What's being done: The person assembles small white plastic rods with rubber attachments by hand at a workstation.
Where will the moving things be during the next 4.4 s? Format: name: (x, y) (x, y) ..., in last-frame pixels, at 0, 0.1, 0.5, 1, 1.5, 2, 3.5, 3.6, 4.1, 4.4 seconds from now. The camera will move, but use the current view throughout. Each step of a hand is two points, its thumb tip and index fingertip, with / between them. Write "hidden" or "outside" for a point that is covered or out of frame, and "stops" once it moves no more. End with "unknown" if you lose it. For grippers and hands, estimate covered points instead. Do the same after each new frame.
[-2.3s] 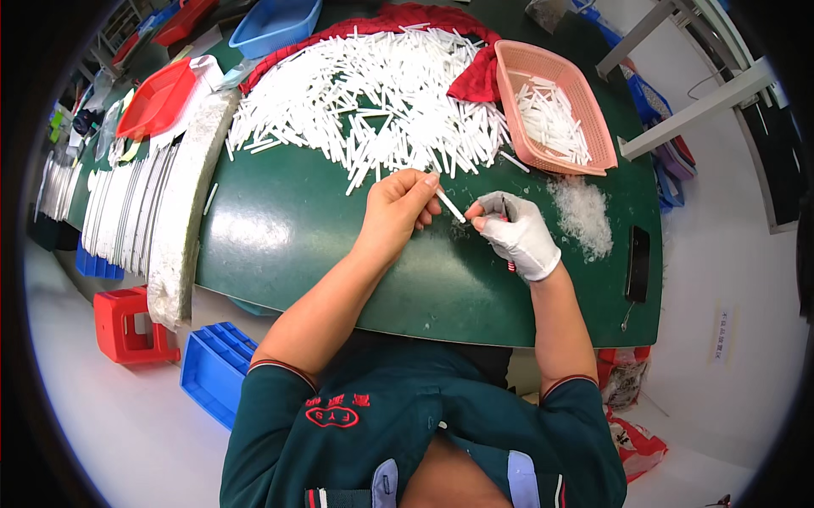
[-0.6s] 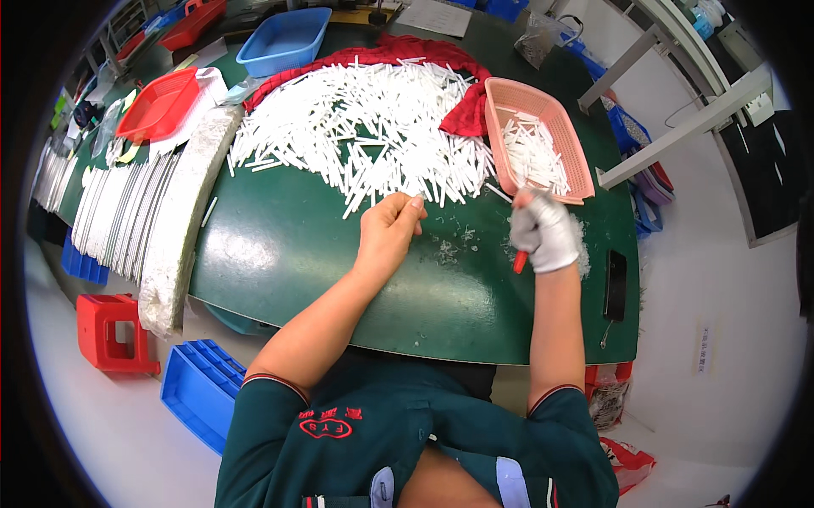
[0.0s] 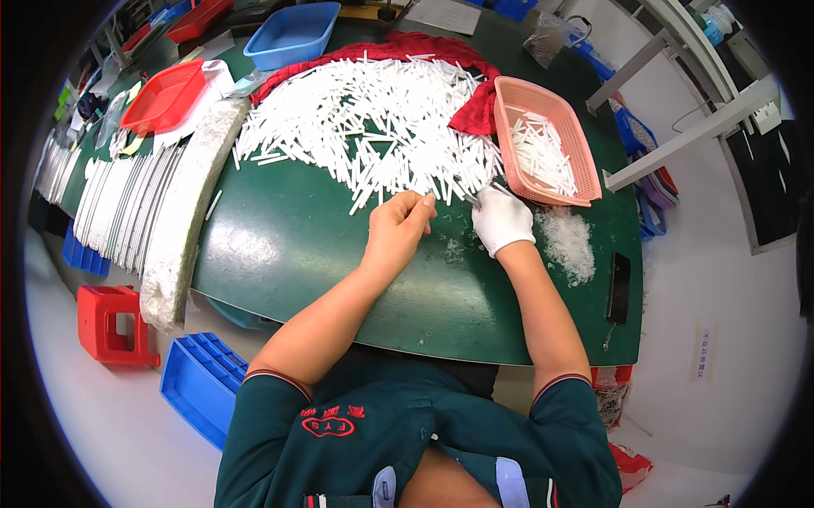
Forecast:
white plastic rod: hidden (469, 199) (456, 227) (450, 227) (448, 225) (453, 229) hidden hidden hidden hidden
red-handled trimming knife: (473, 201) (482, 206) (497, 267) (494, 232) (496, 269) (493, 268) (516, 241) (515, 241) (491, 226) (479, 220)
left hand: (430, 199)/(430, 216) (431, 204)/(430, 220) (457, 225)/(463, 224) (450, 221)/(454, 226) (445, 215)/(452, 225) (427, 198)/(437, 205) (412, 191)/(418, 195) (412, 191)/(418, 194) (423, 200)/(427, 203) (440, 216)/(443, 214)
right hand: (476, 206)/(486, 208) (483, 210)/(491, 213) (464, 242)/(469, 241) (476, 236)/(485, 233) (469, 248)/(471, 241) (460, 251)/(466, 251) (493, 183)/(489, 186) (480, 189)/(480, 191) (464, 213)/(471, 212) (466, 228)/(473, 226)

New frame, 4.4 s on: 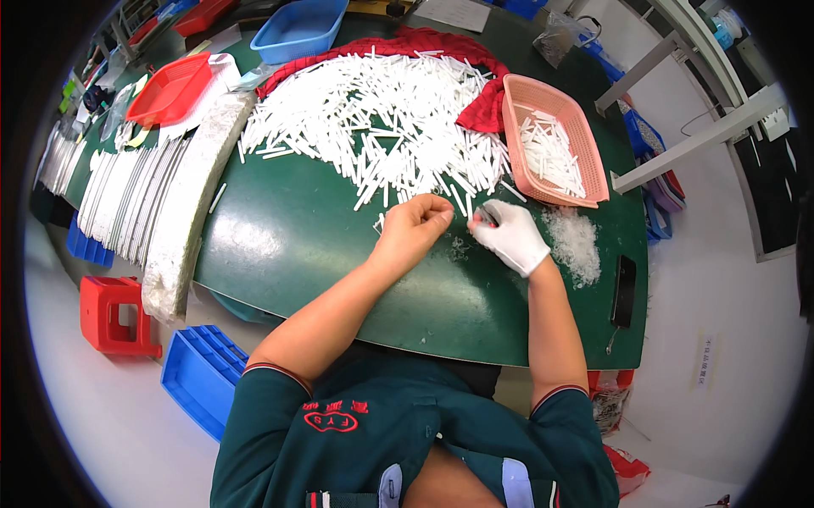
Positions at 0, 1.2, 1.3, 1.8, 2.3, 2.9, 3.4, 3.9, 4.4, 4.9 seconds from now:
white plastic rod: (469, 208) (454, 223) (452, 222) (450, 219) (447, 213) (446, 213) (450, 219) (451, 221) (445, 215) (449, 223)
red-handled trimming knife: (487, 218) (494, 242) (488, 244) (493, 240) (506, 236) hidden hidden hidden (491, 237) (488, 242)
right hand: (473, 226)/(480, 225) (478, 243)/(488, 230) (469, 250)/(479, 235) (466, 243)/(467, 244) (478, 236)/(484, 236) (460, 235)/(473, 230) (455, 238)/(472, 236) (457, 235)/(476, 238) (465, 236)/(478, 232) (467, 236)/(472, 234)

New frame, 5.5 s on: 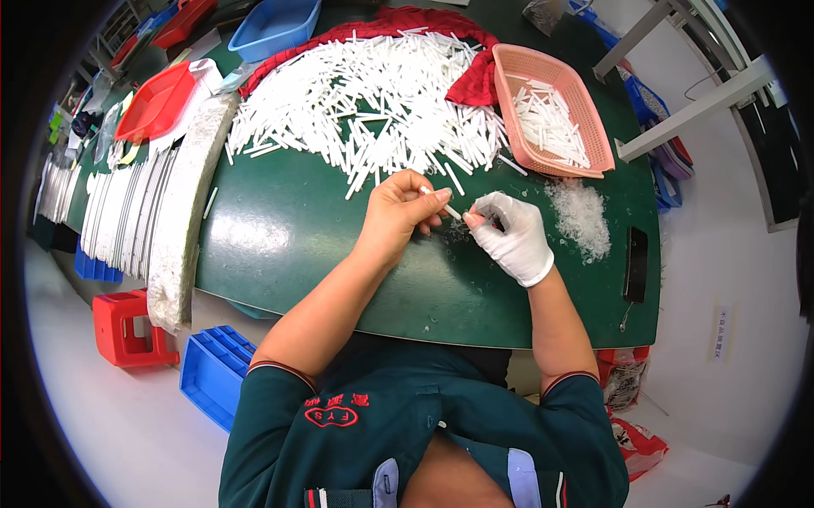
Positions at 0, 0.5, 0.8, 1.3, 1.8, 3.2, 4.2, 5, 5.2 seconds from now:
red-handled trimming knife: (493, 221) (486, 220) (468, 225) (460, 229) (532, 228) (470, 227) hidden hidden (497, 264)
left hand: (447, 193)/(430, 197) (441, 191)/(430, 192) (448, 195)/(443, 191) (450, 198)/(444, 195) (456, 212)/(451, 208) (439, 188)/(434, 188) (445, 196)/(438, 195) (421, 166)/(430, 191) (410, 162)/(422, 185)
right hand: (469, 219)/(476, 213) (461, 227)/(478, 211) (449, 238)/(472, 219) (446, 242)/(474, 228) (443, 242)/(463, 236) (459, 236)/(474, 225) (439, 242)/(464, 246) (449, 234)/(453, 236) (453, 230)/(456, 234)

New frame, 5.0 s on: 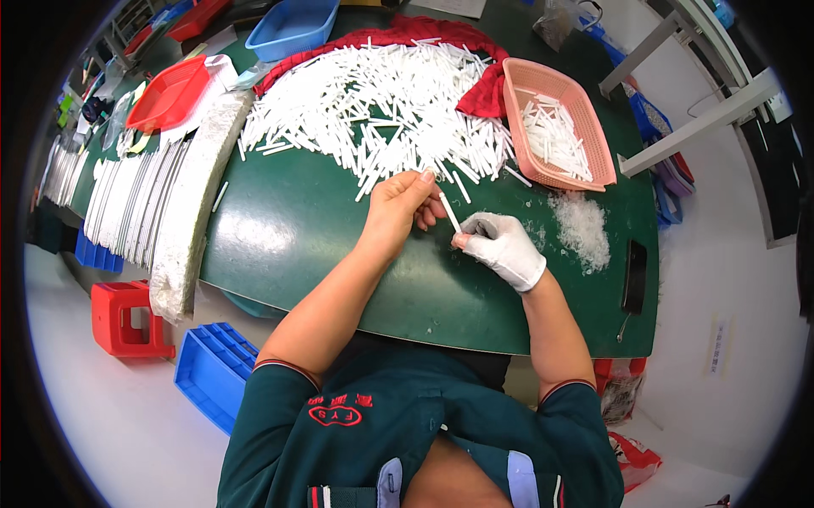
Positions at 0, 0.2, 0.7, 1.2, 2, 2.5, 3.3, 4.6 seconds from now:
white plastic rod: (449, 212) (453, 211) (533, 158) hidden hidden hidden hidden hidden
white plastic rod: (462, 188) (462, 188) (462, 188) (460, 188) (463, 217) (469, 221) (472, 222) (467, 216)
red-handled trimming knife: hidden (500, 271) (523, 239) (537, 228) (509, 214) (489, 218) hidden (480, 214)
left hand: (431, 173)/(438, 198) (420, 168)/(430, 191) (424, 171)/(432, 192) (428, 175)/(433, 195) (466, 216)/(470, 221) (469, 228)/(470, 227) (462, 226)/(464, 217) (464, 230)/(472, 224)
right hand: (455, 240)/(458, 242) (459, 236)/(461, 240) (523, 180)/(515, 183) (472, 202)/(483, 200) (484, 216)/(491, 214) (473, 222)/(487, 212) (467, 225)/(486, 223) (470, 217)/(483, 215)

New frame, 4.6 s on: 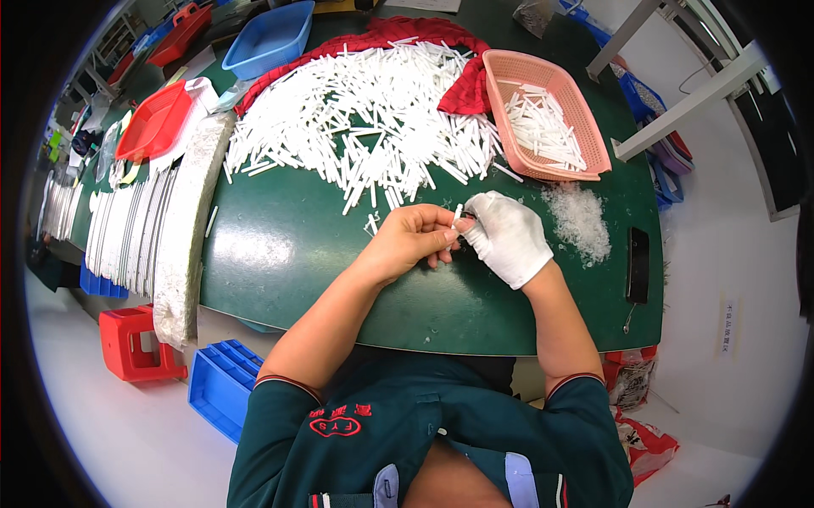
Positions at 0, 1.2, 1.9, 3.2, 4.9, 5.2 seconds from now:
left hand: (455, 234)/(463, 227) (452, 234)/(454, 226) (455, 232)/(451, 225) (449, 228)/(445, 217) stops
right hand: (460, 221)/(473, 217) (460, 220)/(474, 226) (460, 218)/(471, 215) (452, 233)/(463, 238) (458, 221)/(473, 230) (469, 224)/(480, 229)

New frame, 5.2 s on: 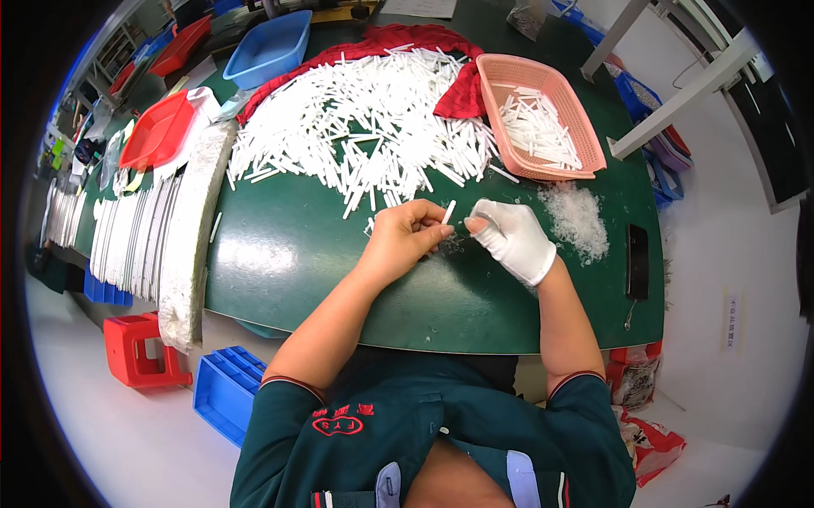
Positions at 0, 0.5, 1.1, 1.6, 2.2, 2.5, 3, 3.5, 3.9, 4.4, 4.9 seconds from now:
white plastic rod: (446, 216) (450, 220) (454, 224) (446, 214) (436, 216) (435, 218) (436, 219) (435, 209) (495, 167) hidden hidden
red-handled trimming knife: hidden (463, 216) (471, 211) (477, 207) (459, 216) (455, 225) (452, 236) (477, 223) (510, 245) stops
small bunch of white plastic rods: hidden hidden hidden hidden hidden hidden hidden hidden hidden (390, 176) (433, 194)
left hand: (447, 229)/(443, 223) (447, 232)/(455, 227) (449, 237)/(456, 229) (444, 230)/(453, 212) (430, 202)/(441, 211) (433, 204)/(440, 215) (433, 204)/(439, 213) (432, 199)/(433, 205) (425, 203)/(429, 202) (411, 206)/(413, 181) (433, 222)/(439, 208)
right hand: (464, 224)/(477, 229) (457, 222)/(466, 218) (457, 223)/(471, 229) (474, 213)/(480, 209) (459, 222)/(463, 215) (453, 231)/(460, 225) (445, 244)/(457, 238) (450, 230)/(460, 226) (495, 187)/(494, 188) (477, 191)/(477, 196) (470, 195)/(471, 200)

